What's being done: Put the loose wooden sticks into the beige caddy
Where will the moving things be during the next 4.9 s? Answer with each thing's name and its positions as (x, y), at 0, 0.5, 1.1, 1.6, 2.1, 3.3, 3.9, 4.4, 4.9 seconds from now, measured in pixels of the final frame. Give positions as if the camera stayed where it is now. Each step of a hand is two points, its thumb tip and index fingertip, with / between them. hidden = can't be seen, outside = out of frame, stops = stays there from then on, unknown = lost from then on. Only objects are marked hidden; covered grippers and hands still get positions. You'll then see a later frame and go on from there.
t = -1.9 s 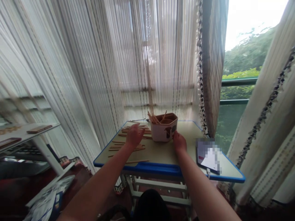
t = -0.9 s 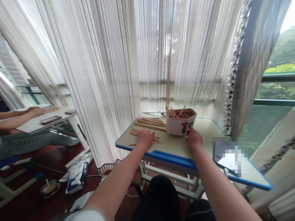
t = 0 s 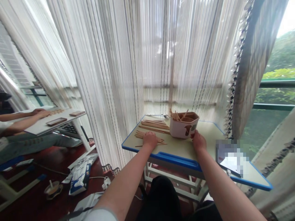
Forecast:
thin wooden stick: hidden hidden hidden hidden hidden (171, 97) (168, 97) (172, 107) hidden
left hand: (156, 136)/(155, 137) (156, 137)/(155, 136) (155, 133)/(156, 132) (155, 132)/(156, 131) (156, 131)/(156, 131) (173, 94)/(172, 93) (169, 93)/(169, 92) (174, 102)/(172, 103) (179, 98)/(178, 97)

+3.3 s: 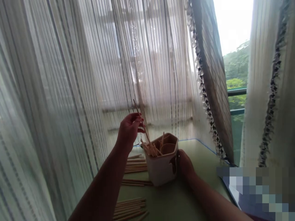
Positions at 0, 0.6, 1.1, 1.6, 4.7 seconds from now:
thin wooden stick: (142, 120) (137, 121) (147, 134) hidden hidden
left hand: (143, 116)/(141, 114) (137, 115)/(137, 113) (147, 127)/(146, 128) (153, 120)/(152, 119) (145, 208)/(141, 190)

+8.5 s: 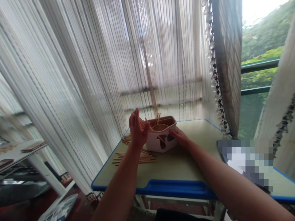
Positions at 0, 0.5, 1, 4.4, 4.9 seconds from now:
left hand: (150, 123)/(141, 111) (139, 126)/(134, 119) (146, 120)/(146, 113) (132, 123)/(133, 119) (141, 122)/(142, 117)

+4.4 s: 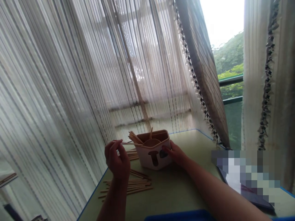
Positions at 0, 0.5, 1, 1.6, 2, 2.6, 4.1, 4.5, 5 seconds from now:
thin wooden stick: (131, 144) (130, 141) (138, 144) hidden hidden hidden hidden hidden hidden
long wooden stick: hidden hidden hidden hidden hidden (132, 164) (112, 147) (118, 143) (120, 144)
left hand: (121, 145)/(122, 141) (132, 142)/(133, 136) (138, 146)/(137, 135) (130, 170)/(136, 165) (136, 172)/(139, 171) (138, 164)/(144, 157) (117, 141)/(113, 146) (120, 139)/(116, 142) (126, 139)/(121, 141)

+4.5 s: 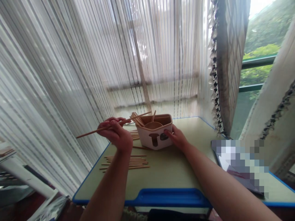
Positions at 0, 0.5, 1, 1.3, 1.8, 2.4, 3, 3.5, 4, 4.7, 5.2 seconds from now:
beige caddy with mushroom print: (155, 132) (152, 132) (148, 133) (146, 132) (149, 133) (147, 132) (148, 131) (155, 129) (156, 128) (156, 128) (154, 129)
long wooden stick: (114, 125) (115, 126) (125, 118) (119, 117) (128, 105) (166, 104) (163, 109) (170, 106) stops
left hand: (116, 121)/(112, 123) (122, 122)/(117, 123) (131, 116)/(127, 115) (127, 115)/(126, 112) (141, 107)/(142, 103) (165, 111)/(164, 113) (165, 115)/(162, 117) (135, 137)/(134, 132) (137, 156)/(139, 155) (140, 156)/(141, 155) (143, 154)/(143, 153)
right hand: (165, 131)/(166, 128) (160, 131)/(163, 130) (154, 136)/(158, 132) (153, 136)/(157, 128) (156, 138)/(160, 130) (157, 137)/(162, 132) (159, 137)/(162, 131) (165, 130)/(167, 123) (164, 131)/(166, 125) (164, 131)/(165, 126) (162, 136)/(166, 128)

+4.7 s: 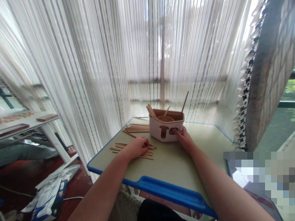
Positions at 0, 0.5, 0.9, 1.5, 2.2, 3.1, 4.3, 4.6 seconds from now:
beige caddy with mushroom print: (166, 126) (164, 127) (170, 132) (178, 142) (180, 140) (179, 139) stops
left hand: (147, 147)/(148, 147) (150, 146)/(149, 145) (149, 145)/(147, 145) (145, 138)/(146, 137) (143, 136)/(146, 133) (147, 140)/(149, 135) stops
right hand: (174, 129)/(176, 126) (171, 134)/(176, 127) (174, 148)/(181, 141) (188, 165)/(195, 151) (199, 160)/(203, 147) (195, 166)/(197, 150) outside/(204, 195) outside/(206, 195)

